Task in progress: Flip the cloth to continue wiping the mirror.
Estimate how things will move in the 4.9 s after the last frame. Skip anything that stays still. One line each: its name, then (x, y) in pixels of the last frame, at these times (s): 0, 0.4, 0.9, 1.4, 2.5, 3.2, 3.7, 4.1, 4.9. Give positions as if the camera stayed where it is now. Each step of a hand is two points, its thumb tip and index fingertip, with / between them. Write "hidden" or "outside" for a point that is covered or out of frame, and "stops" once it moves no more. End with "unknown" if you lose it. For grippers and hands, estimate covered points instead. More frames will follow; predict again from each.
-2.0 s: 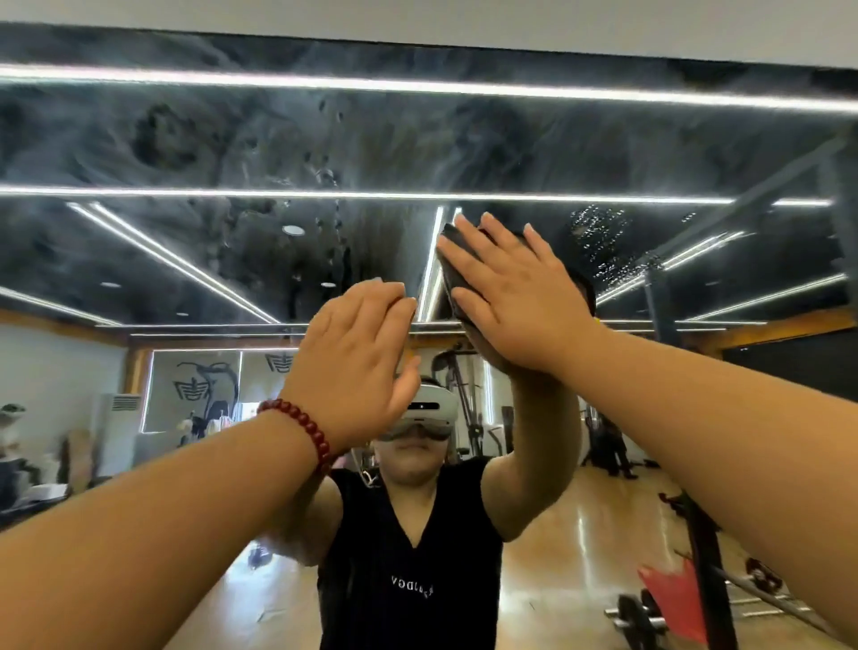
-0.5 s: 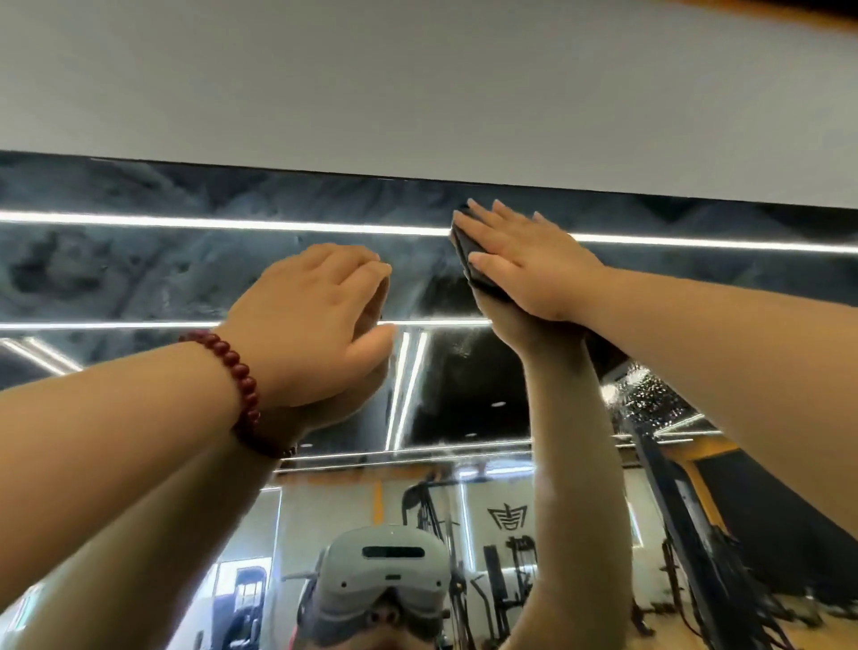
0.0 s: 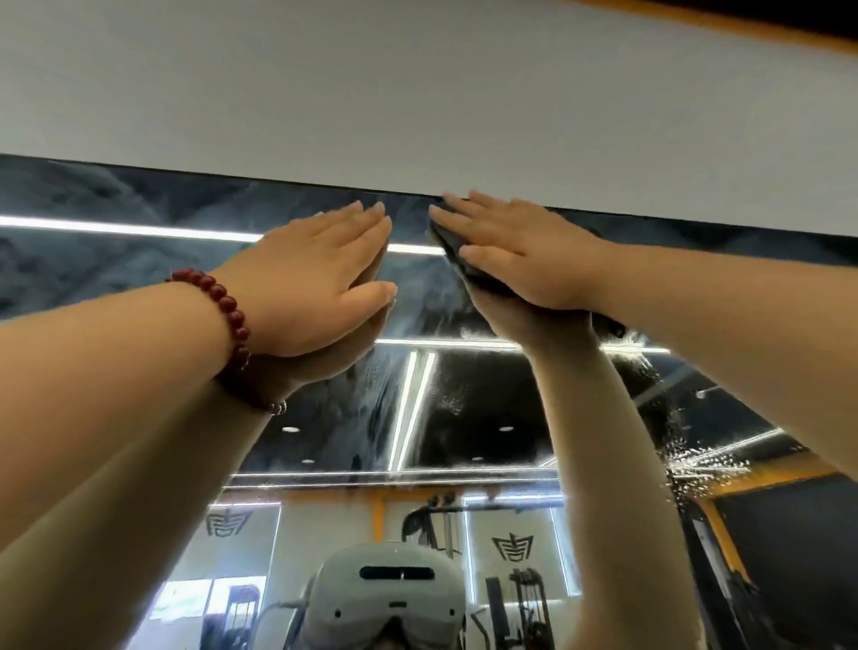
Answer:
gray and yellow cleaning cloth: (493, 255) (518, 230) (535, 244) (577, 257) (607, 276) (553, 443) (679, 393) (667, 286) (663, 286)
left hand: (396, 280)/(393, 209) (405, 271)/(403, 203) (393, 262)/(403, 211) (477, 260)/(476, 208) (508, 324)/(499, 258) (428, 389)/(435, 303) (528, 383)/(521, 298) (568, 340)/(545, 261) (576, 298)/(561, 239)
right hand: (459, 242)/(430, 201) (481, 210)/(463, 171) (496, 231)/(472, 189) (542, 242)/(522, 190) (575, 259)/(550, 214) (521, 491)/(438, 441) (638, 410)/(571, 348) (635, 254)/(615, 211) (632, 286)/(590, 242)

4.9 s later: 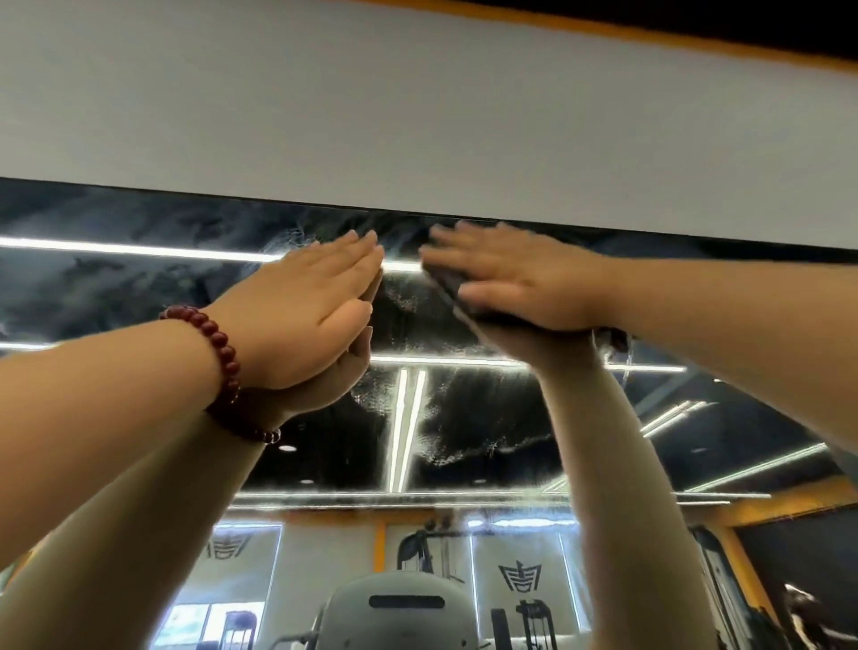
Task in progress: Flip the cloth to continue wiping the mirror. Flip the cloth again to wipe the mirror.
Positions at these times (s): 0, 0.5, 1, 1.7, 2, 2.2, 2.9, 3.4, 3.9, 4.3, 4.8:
gray and yellow cleaning cloth: (493, 285) (484, 339) (482, 422) (446, 499) (505, 444) outside outside outside outside hidden hidden
left hand: (367, 294)/(388, 237) (352, 307)/(377, 248) (299, 402)/(355, 312) (279, 560)/(306, 434) outside/(274, 490) outside/(250, 522) outside outside unknown
right hand: (457, 285)/(422, 241) (446, 348)/(403, 293) (424, 476)/(393, 361) (357, 550)/(349, 430) (464, 423)/(452, 348) outside outside/(397, 584) outside/(425, 594) outside unknown

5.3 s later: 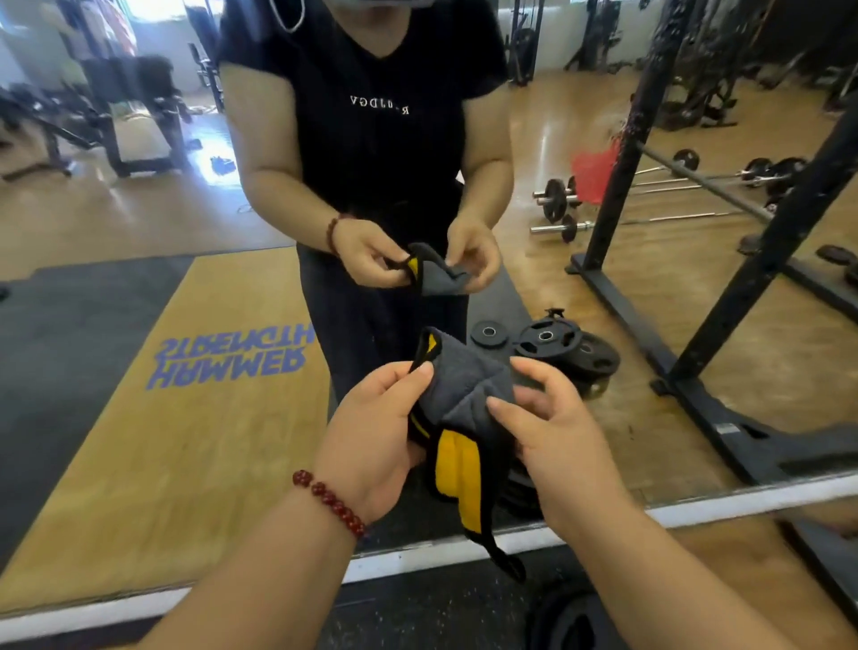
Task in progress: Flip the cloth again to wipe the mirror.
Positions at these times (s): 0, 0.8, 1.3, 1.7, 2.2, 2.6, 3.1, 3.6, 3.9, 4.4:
gray and yellow cleaning cloth: (464, 418) (471, 476) (462, 498) (466, 494) (462, 482) (464, 461) (463, 448) (516, 238) (465, 130) outside
left hand: (429, 367)/(452, 374) (379, 424)/(395, 408) (475, 449)/(464, 472) (436, 419)/(450, 425) (449, 442)/(454, 415) (440, 414)/(431, 431) (438, 415)/(436, 388) (408, 274)/(407, 234) (326, 99)/(339, 56) outside
right hand: (486, 395)/(498, 358) (506, 454)/(497, 408) (509, 424)/(507, 399) (491, 460)/(481, 442) (486, 457)/(485, 430) (493, 424)/(499, 420) (476, 434)/(465, 413) (534, 281)/(534, 230) (429, 170)/(424, 84) unknown

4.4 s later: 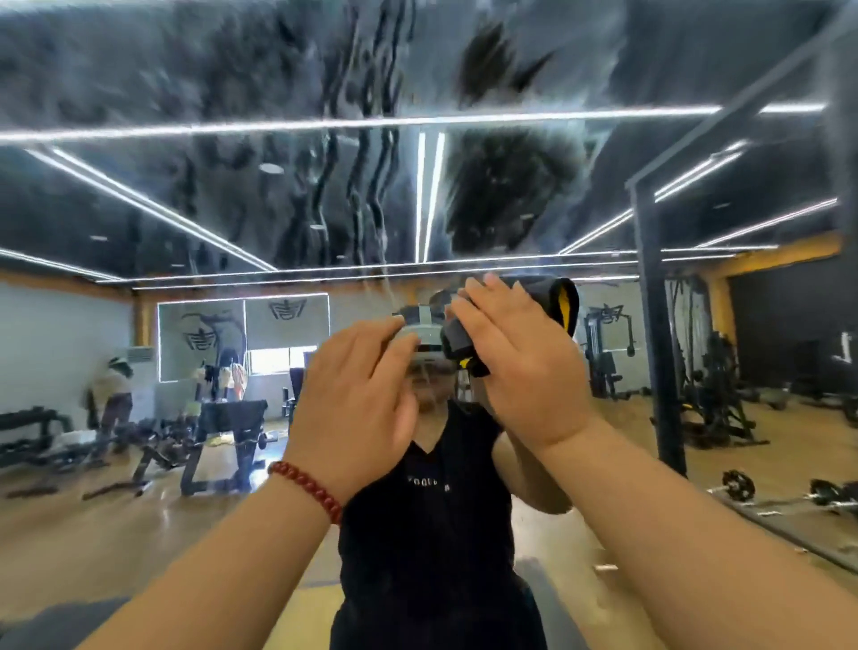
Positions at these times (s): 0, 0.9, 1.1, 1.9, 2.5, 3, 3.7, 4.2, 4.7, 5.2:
gray and yellow cleaning cloth: (509, 322) (503, 84) (506, 23) outside (443, 28) (462, 31) (473, 94) (548, 31) (544, 13) (534, 44)
left hand: (401, 384)/(405, 341) (402, 122)/(396, 89) (414, 44)/outside (397, 5)/outside outside (396, 71)/(406, 6) (421, 121)/(419, 54) (463, 46)/outside (475, 14)/outside (484, 20)/outside
right hand: (482, 331)/(470, 294) (485, 94)/(474, 42) (488, 25)/outside (431, 13)/outside (442, 45)/outside (459, 55)/(425, 7) (469, 127)/(429, 86) (534, 58)/(507, 3) (543, 32)/outside (529, 74)/(494, 32)

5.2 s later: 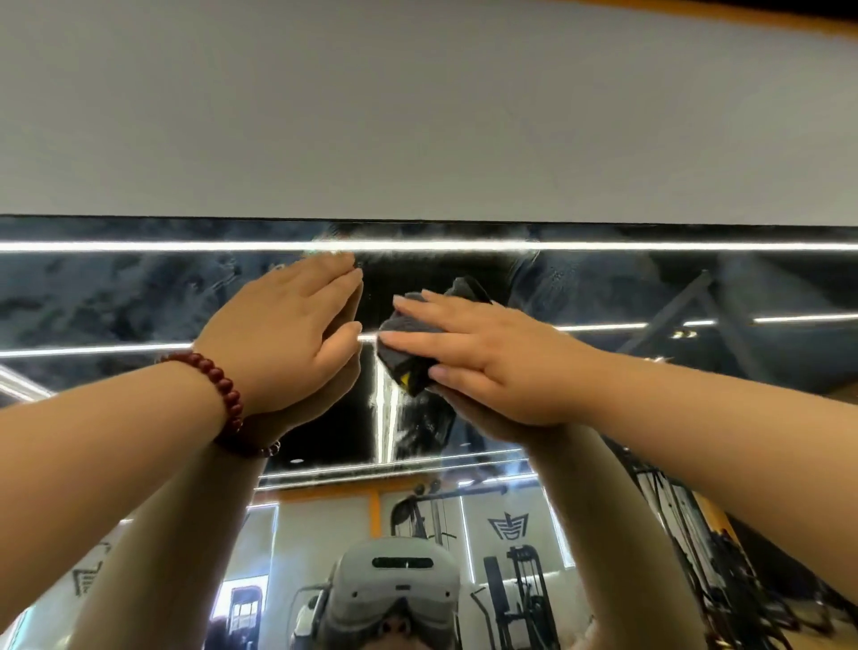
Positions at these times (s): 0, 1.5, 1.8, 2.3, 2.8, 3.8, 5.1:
gray and yellow cleaning cloth: (429, 338) (500, 402) (524, 330) (468, 375) (364, 398) (336, 515) (465, 526)
left hand: (360, 322)/(361, 263) (397, 423)/(388, 325) (388, 493)/(378, 386) (340, 514)/(335, 399) (258, 477)/(271, 370) (237, 472)/(262, 408) outside/(231, 626)
right hand: (427, 366)/(379, 327) (483, 435)/(433, 386) (493, 339)/(466, 290) (426, 393)/(395, 334) (341, 414)/(298, 360) (321, 548)/(270, 489) (443, 567)/(399, 484)

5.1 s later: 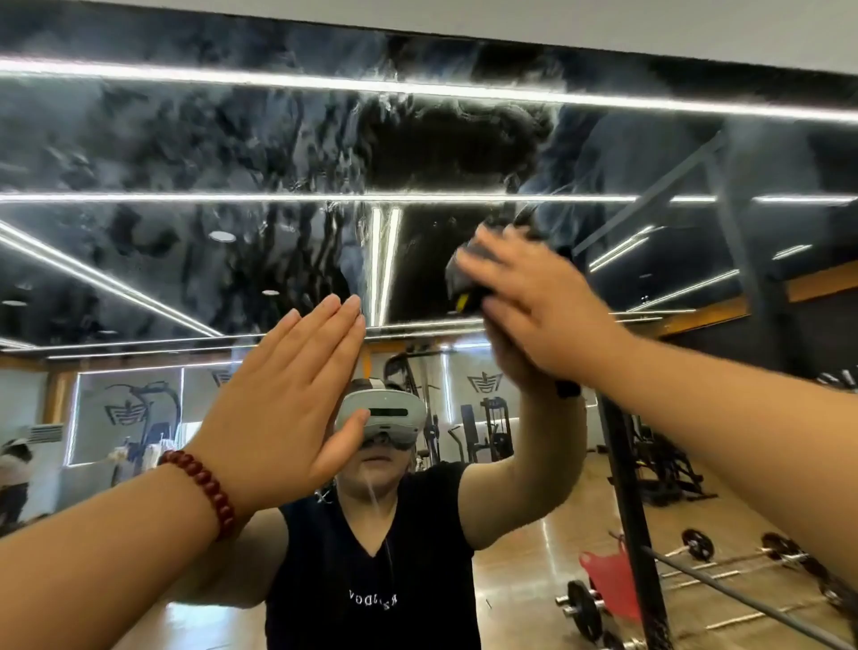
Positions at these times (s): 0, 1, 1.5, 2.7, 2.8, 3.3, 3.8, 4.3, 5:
gray and yellow cleaning cloth: (501, 272) (532, 383) (504, 496) (552, 500) (546, 482) (483, 420) (464, 414) (473, 410) (494, 452)
left hand: (366, 408)/(354, 322) (429, 377)/(415, 298) (425, 489)/(420, 399) (563, 509)/(506, 424) (531, 478)/(496, 403) (554, 406)/(475, 347) (522, 421)/(464, 375) (542, 431)/(489, 363) (537, 498)/(519, 425)
right hand: (485, 295)/(457, 247) (525, 419)/(479, 385) (499, 545)/(445, 506) (573, 551)/(540, 463) (587, 508)/(556, 426) (585, 434)/(567, 375) (581, 440)/(567, 374) (580, 438)/(569, 372) (610, 573)/(605, 488)

